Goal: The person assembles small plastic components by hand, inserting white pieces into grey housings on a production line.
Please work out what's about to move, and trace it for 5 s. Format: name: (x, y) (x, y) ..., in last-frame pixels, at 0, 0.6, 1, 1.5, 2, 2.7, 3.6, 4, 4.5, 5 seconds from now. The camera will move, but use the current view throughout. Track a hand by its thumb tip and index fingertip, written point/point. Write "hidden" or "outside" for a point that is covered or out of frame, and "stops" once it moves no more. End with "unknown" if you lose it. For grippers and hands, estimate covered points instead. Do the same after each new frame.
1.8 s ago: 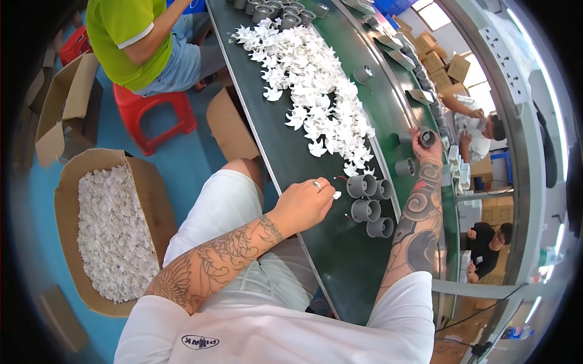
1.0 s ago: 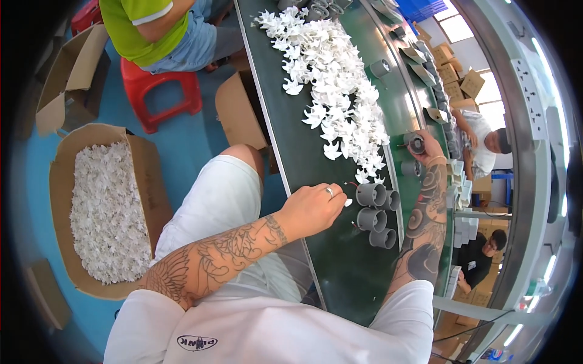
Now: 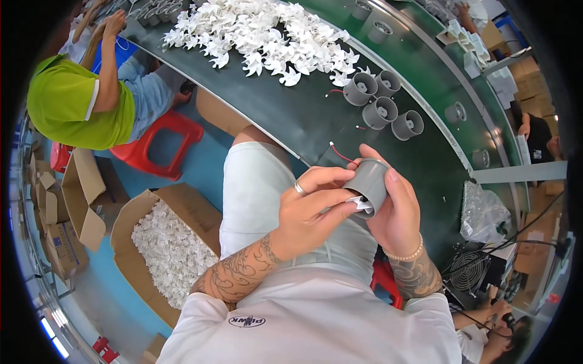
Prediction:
grey cylindrical housing: (368, 186) (366, 201) (432, 54) (373, 16) stops
grey cylindrical housing: (455, 113) (455, 113) (447, 122) (436, 133) (425, 144) (400, 185) (384, 185) (399, 170) (408, 37) (408, 37)
grey cylindrical housing: (480, 158) (480, 158) (480, 158) (480, 158) (480, 158) (480, 158) (480, 158) (480, 158) (480, 158) (455, 114)
white plastic fan blade: hidden hidden hidden (322, 85) (385, 166) (378, 206) (371, 209) hidden hidden hidden
white plastic fan blade: hidden hidden hidden hidden hidden hidden hidden hidden (330, 85) (297, 92)
left hand: (354, 207)/(352, 196) (346, 216)/(336, 204) (300, 92)/(289, 68) (321, 100)/(318, 81) (377, 163)/(383, 151) (363, 202)/(379, 193) (360, 212)/(351, 204) (361, 186)/(355, 176) (328, 92)/(326, 80) (298, 96)/(294, 90)
right hand: (392, 168)/(358, 151) (390, 191)/(368, 165) (419, 63)/(429, 49) (430, 89)/(436, 78) (443, 132)/(410, 121) (409, 159)/(372, 152) (395, 168)/(363, 160) (393, 168)/(385, 160) (441, 76)/(456, 73) (451, 110)/(450, 108)

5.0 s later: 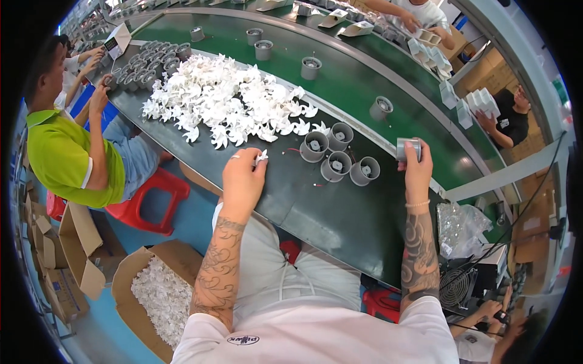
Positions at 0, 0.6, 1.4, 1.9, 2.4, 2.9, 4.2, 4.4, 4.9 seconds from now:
grey cylindrical housing: (408, 150) (332, 245) (313, 260) (402, 154) (334, 95) stops
grey cylindrical housing: (365, 170) (365, 170) (365, 170) (365, 170) (365, 170) (364, 201) (364, 211) (403, 151) (369, 114)
white plastic fan blade: (261, 157) (342, 243) (334, 265) hidden hidden hidden hidden hidden hidden
white plastic fan blade: hidden hidden hidden hidden (268, 137) (330, 204) hidden hidden hidden
left hand: (263, 161)/(259, 156) (333, 247)/(339, 237) (331, 259)/(311, 249) (272, 149)/(271, 134) (276, 140)/(265, 136) (326, 210)/(332, 198) (340, 214)/(327, 203) (292, 160)/(283, 149) (280, 156)/(277, 147)
right hand: (410, 142)/(410, 140) (367, 207)/(335, 209) (351, 234)/(333, 225) (399, 144)/(411, 137) (366, 158)/(382, 134) (374, 210)/(366, 184) (367, 202)/(354, 193) (398, 146)/(410, 134) (325, 178)/(346, 151)

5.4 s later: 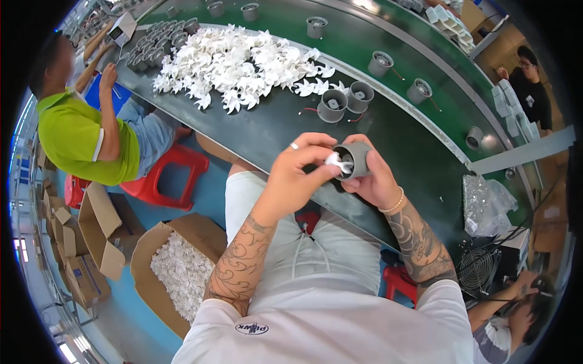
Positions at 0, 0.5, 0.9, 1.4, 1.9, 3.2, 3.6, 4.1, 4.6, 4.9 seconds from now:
grey cylindrical housing: (352, 160) (351, 167) (348, 165) (426, 106) (381, 60) stops
grey cylindrical housing: (359, 96) (359, 96) (359, 96) (359, 96) (359, 96) (375, 149) (374, 151) (375, 153) (362, 166) (452, 111)
white plastic fan blade: (338, 163) (346, 174) (342, 175) hidden hidden hidden hidden hidden hidden hidden
white plastic fan blade: hidden hidden hidden hidden (240, 108) (357, 153) (361, 161) (359, 159) hidden hidden
left hand: (335, 168)/(336, 160) (341, 181)/(340, 170) (339, 175)/(323, 172) (249, 111)/(237, 97) (245, 109)/(234, 111) (353, 159)/(351, 142) (351, 166)/(355, 155) (355, 161)/(342, 159) (338, 179)/(327, 170) (236, 111)/(222, 98)
right hand: (372, 150)/(345, 143) (364, 147)/(338, 148) (358, 154)/(338, 147) (420, 101)/(434, 90) (353, 108)/(370, 82) (380, 127)/(359, 135) (371, 131)/(349, 138) (370, 132)/(349, 142) (354, 156)/(338, 154) (445, 106)/(457, 103)

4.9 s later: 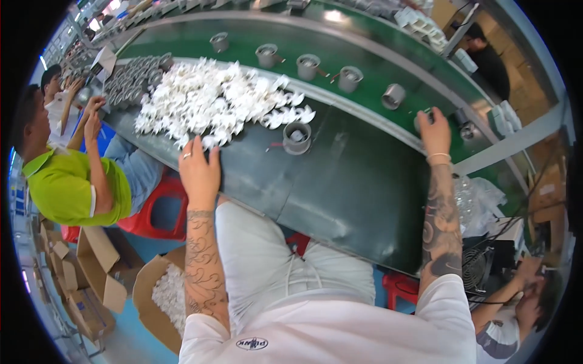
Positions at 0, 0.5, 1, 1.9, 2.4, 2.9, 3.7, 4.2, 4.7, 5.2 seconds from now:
grey cylindrical housing: (424, 120) (348, 91) stops
grey cylindrical housing: (393, 96) (383, 91) (337, 195) (327, 203) (329, 205) (382, 105) stops
grey cylindrical housing: (460, 117) (460, 117) (460, 117) (460, 117) (460, 117) (432, 89) (443, 90) (369, 160) (353, 191) (351, 192)
white plastic fan blade: (210, 142) (205, 151) (333, 207) (333, 211) hidden hidden hidden hidden hidden hidden
white plastic fan blade: hidden hidden hidden hidden hidden (214, 148) (219, 152) (222, 152) (332, 178) (346, 198)
left hand: (213, 148)/(199, 137) (213, 152)/(205, 148) (325, 212)/(326, 201) (328, 212)/(319, 209) (278, 186)/(273, 170) (219, 141)/(215, 139) (225, 148)/(219, 138) (227, 154)/(218, 140) (331, 184)/(333, 175) (336, 201)/(340, 192)
right hand: (419, 113)/(432, 107) (382, 85)/(388, 83) (360, 174)/(334, 178) (346, 181)/(325, 187) (341, 182)/(335, 174) (426, 87)/(432, 83) (439, 86)/(446, 84) (362, 173)/(370, 143) (371, 167)/(345, 171) (360, 159)/(337, 172)

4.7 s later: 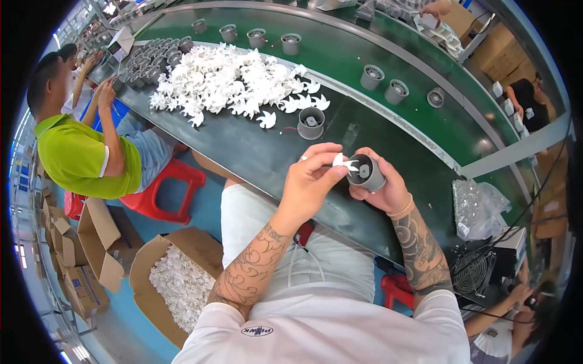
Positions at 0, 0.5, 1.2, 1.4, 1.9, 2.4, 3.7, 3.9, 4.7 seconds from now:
grey cylindrical housing: (366, 172) (365, 175) (355, 181) (352, 181) (392, 139) hidden (385, 93) stops
grey cylindrical housing: (435, 97) (435, 97) (435, 97) (435, 97) (435, 97) (435, 97) (339, 170) (337, 169) (324, 182)
white plastic fan blade: (344, 164) (356, 185) (350, 190) (349, 195) hidden hidden hidden hidden hidden
white plastic fan blade: (266, 119) (266, 119) (266, 119) (266, 119) (266, 119) (273, 120) (343, 181) (342, 180) (335, 196)
left hand: (342, 169)/(346, 161) (347, 188)/(351, 179) (346, 192)/(337, 189) (342, 192)/(331, 186) (281, 130)/(271, 119) (276, 128)/(270, 120) (337, 185)/(338, 176) (338, 186)/(334, 180) (325, 170)/(324, 162)
right hand: (384, 156)/(358, 158) (373, 149)/(349, 160) (359, 164)/(346, 174) (357, 164)/(346, 175) (395, 133)/(397, 121) (417, 78)/(422, 65) (369, 152)/(340, 155) (368, 152)/(339, 157) (357, 159)/(334, 165)

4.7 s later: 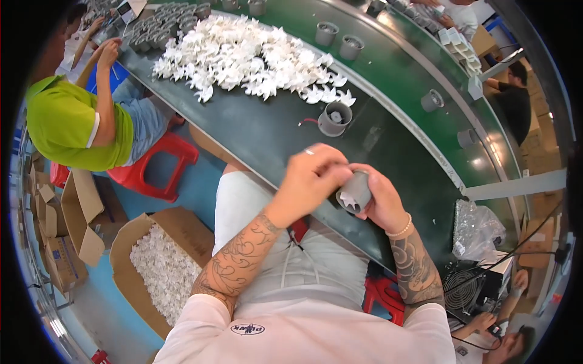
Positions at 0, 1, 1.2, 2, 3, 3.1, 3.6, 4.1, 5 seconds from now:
grey cylindrical housing: (354, 192) (435, 81) stops
grey cylindrical housing: (466, 138) (460, 127) (440, 119) (379, 167) (371, 180) (369, 180) (366, 182) (371, 184) (442, 120)
white plastic fan blade: hidden (307, 92) (300, 99) (354, 170) (362, 184) (362, 184) (358, 189) hidden hidden
left hand: (343, 172)/(342, 164) (311, 99)/(309, 84) (308, 102)/(306, 89) (353, 174)/(354, 166) (356, 185)/(360, 175) (355, 186)/(356, 176) (353, 184)/(351, 170) (357, 198)/(363, 172) (252, 112)/(243, 107)
right hand: (377, 167)/(349, 168) (452, 123)/(464, 121) (436, 110)/(448, 107) (395, 159)/(377, 152) (386, 157)/(359, 157) (386, 157)/(358, 157) (382, 162)/(358, 162) (377, 168)/(367, 162) (358, 126)/(377, 103)

